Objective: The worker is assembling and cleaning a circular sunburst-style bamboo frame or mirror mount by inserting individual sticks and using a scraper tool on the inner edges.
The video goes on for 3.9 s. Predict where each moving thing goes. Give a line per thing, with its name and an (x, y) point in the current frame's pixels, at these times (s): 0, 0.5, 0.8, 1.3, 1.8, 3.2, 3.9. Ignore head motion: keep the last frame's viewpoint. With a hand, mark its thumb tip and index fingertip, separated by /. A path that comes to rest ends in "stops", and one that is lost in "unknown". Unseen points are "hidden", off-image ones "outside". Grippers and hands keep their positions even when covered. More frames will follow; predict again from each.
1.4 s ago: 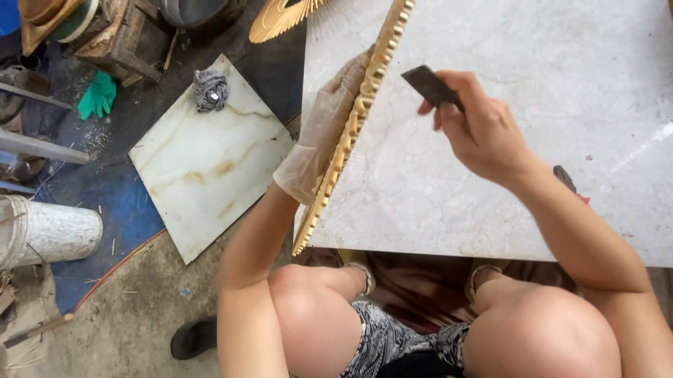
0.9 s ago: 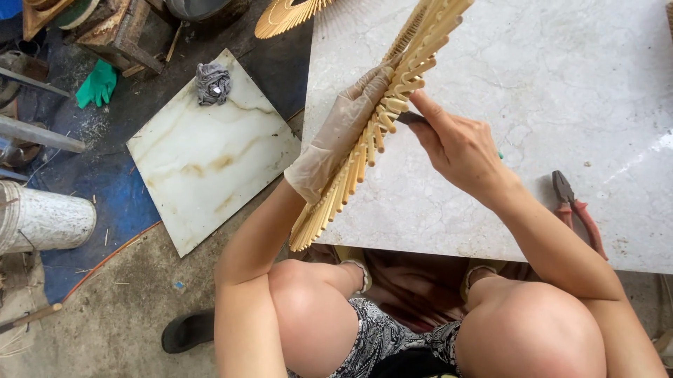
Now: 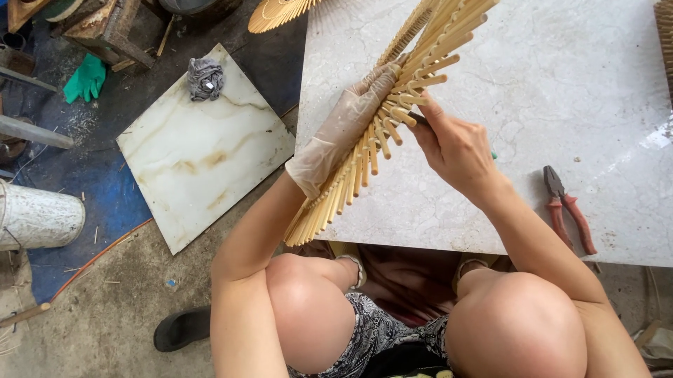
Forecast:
circular sunburst bamboo frame: (391, 103) (394, 105) (395, 105) (384, 108) (386, 107) (365, 102) (352, 81)
scraper knife with green handle: (429, 124) (438, 125) (430, 131) (426, 137) (424, 138) (444, 128) (437, 129)
left hand: (389, 77)/(407, 79) (395, 73)/(414, 79) (397, 73)/(412, 84) (389, 65)/(406, 66) (392, 64)/(410, 71) (371, 43)/(388, 43) (353, 26)/(366, 32)
right hand: (415, 127)/(419, 90) (416, 125)/(419, 93) (415, 130)/(423, 93) (403, 137)/(423, 88) (405, 136)/(413, 90) (384, 122)/(397, 119) (387, 130)/(395, 119)

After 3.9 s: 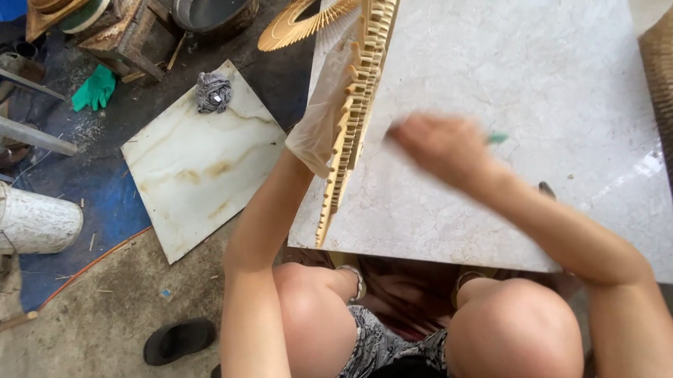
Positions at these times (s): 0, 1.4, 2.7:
circular sunburst bamboo frame: (360, 89) (410, 160) (406, 168)
scraper knife with green handle: (442, 134) (587, 161) (587, 161)
left hand: (363, 37)/(374, 44) (429, 210)/(428, 193) (433, 212)/(426, 195)
right hand: (393, 136)/(400, 126) (481, 270)/(474, 283) (454, 259)/(443, 265)

